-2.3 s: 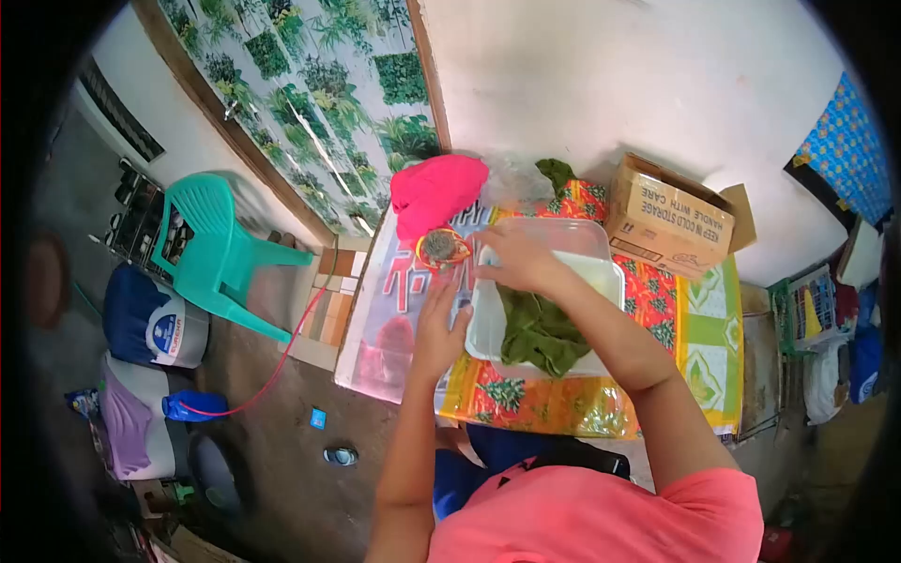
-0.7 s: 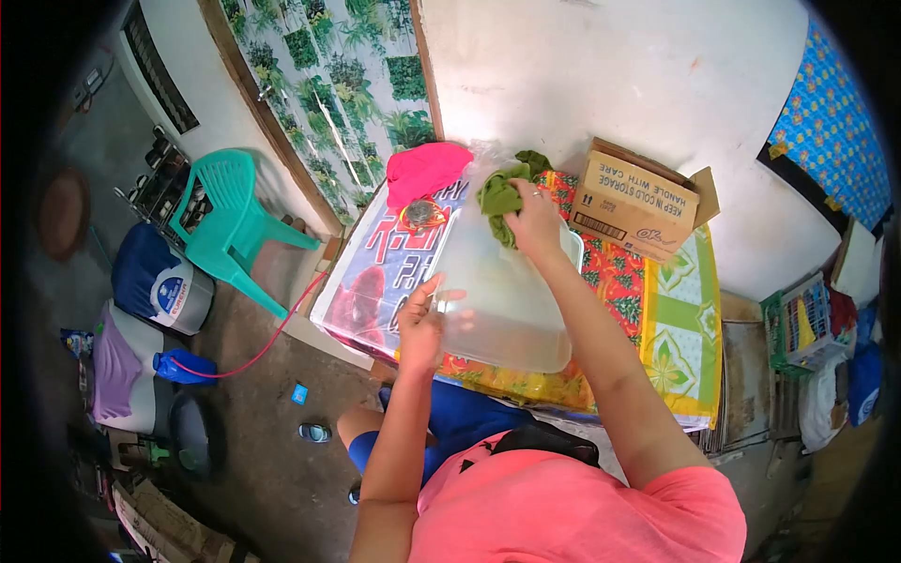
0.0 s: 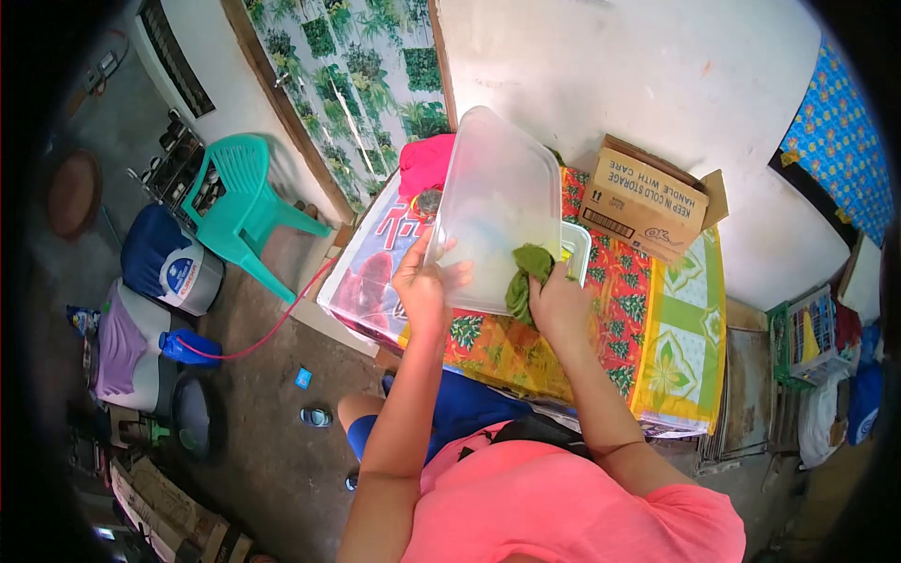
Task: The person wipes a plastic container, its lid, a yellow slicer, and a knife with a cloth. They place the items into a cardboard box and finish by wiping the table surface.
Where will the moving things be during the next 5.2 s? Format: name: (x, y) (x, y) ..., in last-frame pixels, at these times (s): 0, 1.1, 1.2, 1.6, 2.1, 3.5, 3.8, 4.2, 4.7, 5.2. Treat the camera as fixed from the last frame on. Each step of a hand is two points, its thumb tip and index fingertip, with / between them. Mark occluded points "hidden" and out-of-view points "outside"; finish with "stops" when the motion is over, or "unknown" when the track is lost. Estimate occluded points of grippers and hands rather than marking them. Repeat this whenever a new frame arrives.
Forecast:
green cloth: (529, 276) (520, 177) (530, 177) (547, 207) (463, 297) (587, 233) (546, 264) (590, 166) (565, 158) (447, 135)
translucent plastic lid: (497, 211) (519, 299) (518, 302) (496, 272) (456, 223) (504, 227) (557, 185) (511, 276) (493, 262) (497, 260)
left hand: (436, 271)/(430, 228) (454, 285)/(453, 268) (453, 290)/(452, 270) (425, 295)/(425, 268) (383, 274)/(383, 254) (501, 310)/(514, 262) (519, 302)/(528, 248) (480, 340)/(485, 265) (454, 350)/(467, 283) (454, 268)/(442, 215)
right hand: (533, 278)/(556, 275) (518, 191)/(543, 160) (527, 189)/(548, 160) (563, 218)/(573, 191) (498, 310)/(505, 283) (573, 228)/(578, 218) (516, 287)/(530, 243) (561, 166)/(563, 153) (549, 150)/(551, 137) (420, 138)/(447, 134)

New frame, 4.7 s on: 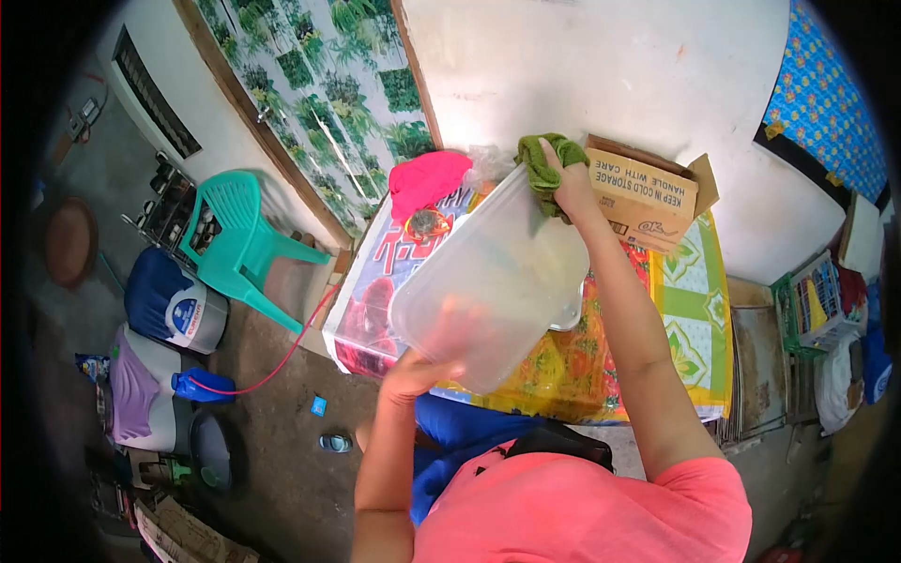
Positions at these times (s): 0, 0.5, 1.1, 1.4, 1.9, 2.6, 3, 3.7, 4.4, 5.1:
green cloth: (549, 166) (429, 164) (414, 244) (489, 282) (471, 311) (487, 180) (489, 194) (498, 208) (529, 253) (551, 253)
translucent plastic lid: (490, 279) (492, 280) (463, 233) (411, 258) (415, 244) (473, 292) (419, 257) (427, 288) (411, 284) (445, 287)
left hand: (460, 371)/(466, 304) (451, 292)/(433, 242) (365, 248)/(390, 225) (329, 267)/(356, 252) (329, 256)/(364, 245) (405, 268)/(392, 238) (352, 253)/(327, 240) (419, 245)/(381, 187) (362, 242)/(344, 242) (377, 264)/(372, 259)
right hand: (532, 161)/(533, 147) (401, 174)/(428, 164) (410, 284)/(409, 244) (481, 310)/(486, 278) (461, 331)/(457, 293) (446, 172)/(459, 159) (458, 222)/(453, 183) (465, 216)/(465, 193) (501, 260)/(497, 233) (533, 231)/(534, 231)

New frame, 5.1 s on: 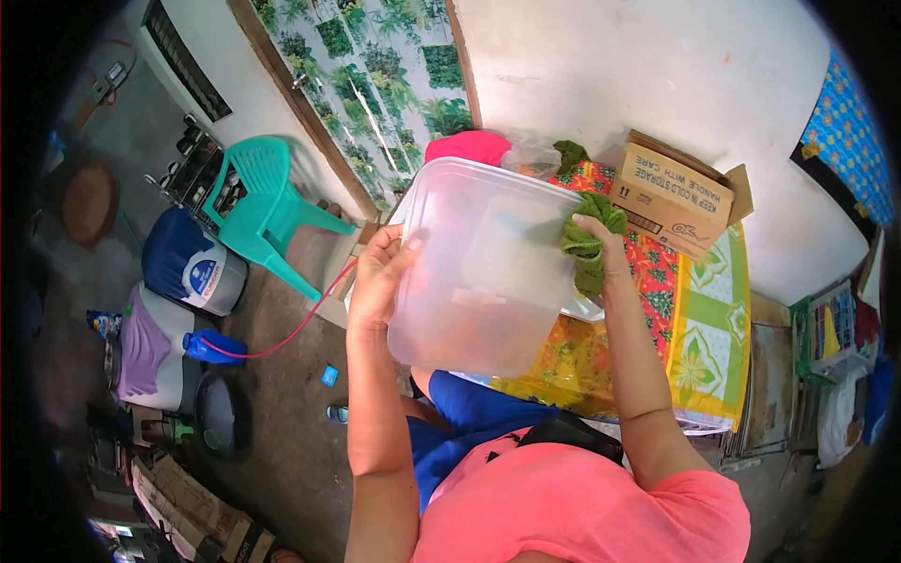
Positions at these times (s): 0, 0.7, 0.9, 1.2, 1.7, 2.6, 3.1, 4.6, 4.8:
green cloth: (591, 242) (535, 299) (545, 289) (495, 324) (534, 312) (529, 218) (432, 280) (409, 287) (433, 257)
translucent plastic lid: (483, 265) (429, 217) (442, 216) (456, 210) (403, 217) (486, 315) (472, 288) (470, 286) (442, 306)
left hand: (416, 233)/(410, 229) (348, 215)/(339, 225) (366, 229)/(363, 237) (383, 236)/(388, 240) (365, 241)/(394, 224) (460, 360)/(433, 290) (424, 326)/(420, 288) (397, 314)/(403, 287) (398, 319)/(403, 292)
right hand: (577, 217)/(576, 218) (522, 281)/(520, 274) (532, 263)/(524, 263) (473, 309)/(471, 305) (493, 333)/(496, 302) (512, 207)/(518, 194) (411, 306)/(404, 286) (383, 323)/(382, 291) (414, 253)/(421, 234)

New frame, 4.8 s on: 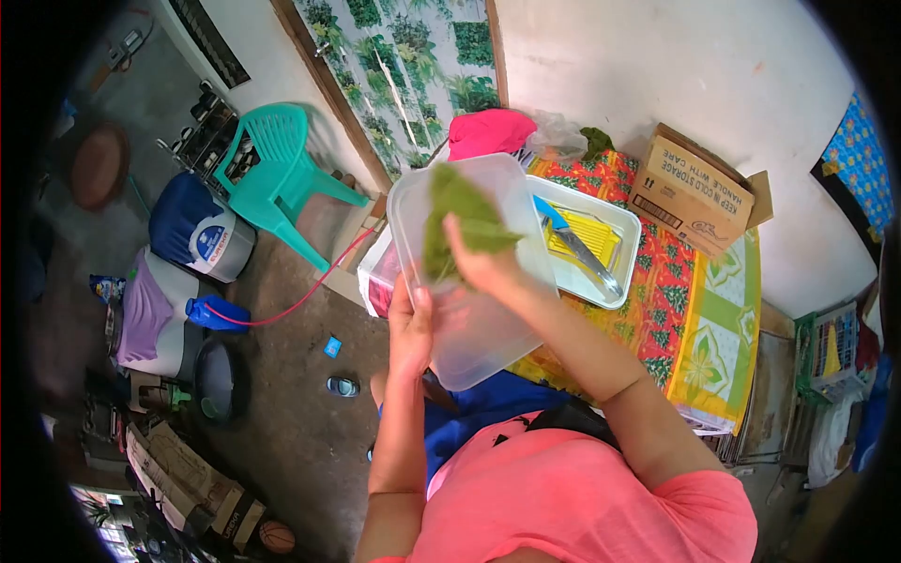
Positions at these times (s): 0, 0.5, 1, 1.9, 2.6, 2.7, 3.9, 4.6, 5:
green cloth: (462, 225) (471, 308) (568, 215) (555, 242) (627, 214) (623, 213) (516, 259) (531, 306) (515, 280)
translucent plastic lid: (472, 274) (379, 255) (414, 272) (440, 218) (444, 231) stops
knife with blue handle: (574, 245) (574, 245) (574, 245) (501, 211) (433, 193) (439, 186) (522, 187) (435, 256) (423, 237)
left hand: (422, 287)/(425, 260) (307, 278)/(319, 263) (360, 268)/(362, 262) (458, 227)/(464, 179) (381, 244)/(373, 216) (395, 246)/(387, 219) (497, 305)/(491, 277) (377, 208)/(408, 197) (419, 222)/(433, 213)
right hand: (443, 219)/(451, 201) (491, 315)/(474, 299) (570, 207)/(576, 191) (559, 246)/(553, 224) (615, 212)/(610, 209) (619, 203)/(610, 200) (502, 243)/(502, 235) (518, 325)/(493, 291) (500, 269)/(495, 266)

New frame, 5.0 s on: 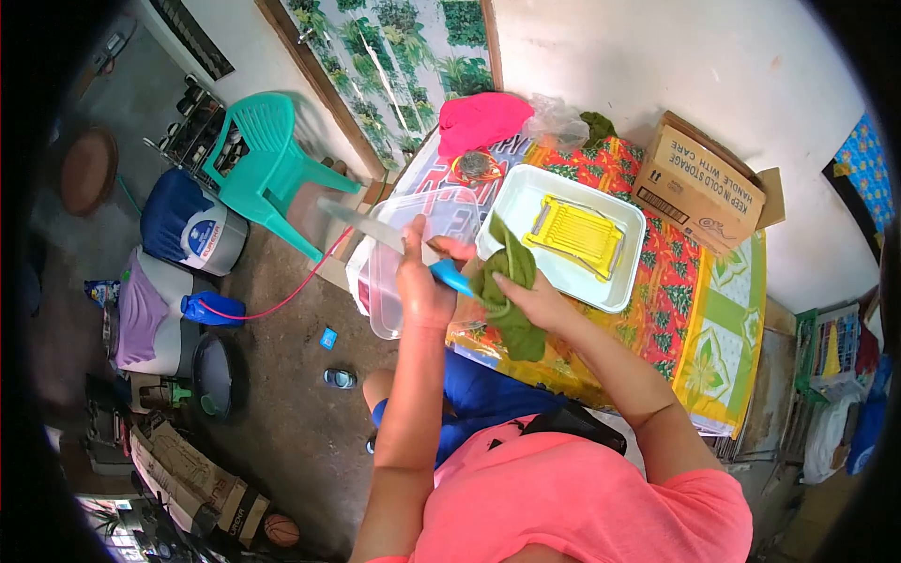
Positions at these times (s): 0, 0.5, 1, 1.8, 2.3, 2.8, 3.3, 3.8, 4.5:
green cloth: (510, 289) (545, 246) (555, 241) (586, 234) (574, 239) (538, 240) (495, 243) (496, 243) (436, 280)
knife with blue handle: (405, 249) (406, 259) (427, 234) (417, 218) stops
yellow slicer: (576, 235) (576, 235) (576, 225) (547, 241) (545, 248) (516, 245) (516, 323) (468, 265) (439, 259)
left hand: (403, 228)/(419, 215) (409, 220)/(372, 210) (435, 255)/(404, 231) (508, 215)/(505, 220) (522, 232)/(511, 206) (515, 252)/(490, 199) (500, 277)/(482, 226) (462, 258)/(429, 208) (416, 242)/(422, 236)
right hand: (493, 278)/(488, 272) (549, 256)/(563, 224) (565, 268)/(572, 236) (595, 249)/(597, 227) (581, 249)/(598, 216) (534, 244)/(544, 220) (516, 230)/(511, 196) (520, 257)/(510, 225) (431, 296)/(449, 284)

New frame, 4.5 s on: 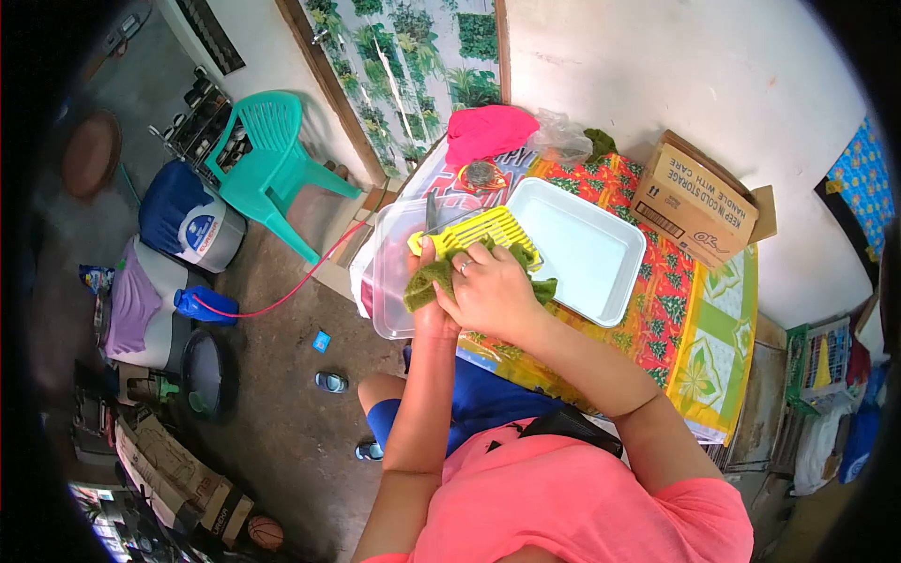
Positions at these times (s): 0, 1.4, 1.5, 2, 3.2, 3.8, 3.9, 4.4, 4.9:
green cloth: (448, 277) (563, 261) (498, 270) (550, 235) (524, 286) (545, 285) (551, 288) (502, 317) (525, 346)
yellow slicer: (479, 239) (459, 234) (479, 224) (478, 260) (444, 296) (463, 311) (468, 312) (469, 335) (439, 340)
left hand: (429, 241)/(434, 236) (415, 263)/(396, 236) (444, 262)/(417, 237) (438, 284)/(411, 249) (400, 307)/(386, 269) (427, 316)/(416, 271) (431, 315)/(420, 267) (454, 315)/(441, 252) (409, 336)/(395, 252)
right hand: (442, 292)/(460, 282) (571, 243)/(542, 234) (508, 269)/(527, 240) (537, 204)/(525, 196) (511, 252)/(502, 247) (526, 243)/(521, 242) (534, 246)/(530, 251) (465, 291)/(474, 279) (491, 306)/(482, 298)

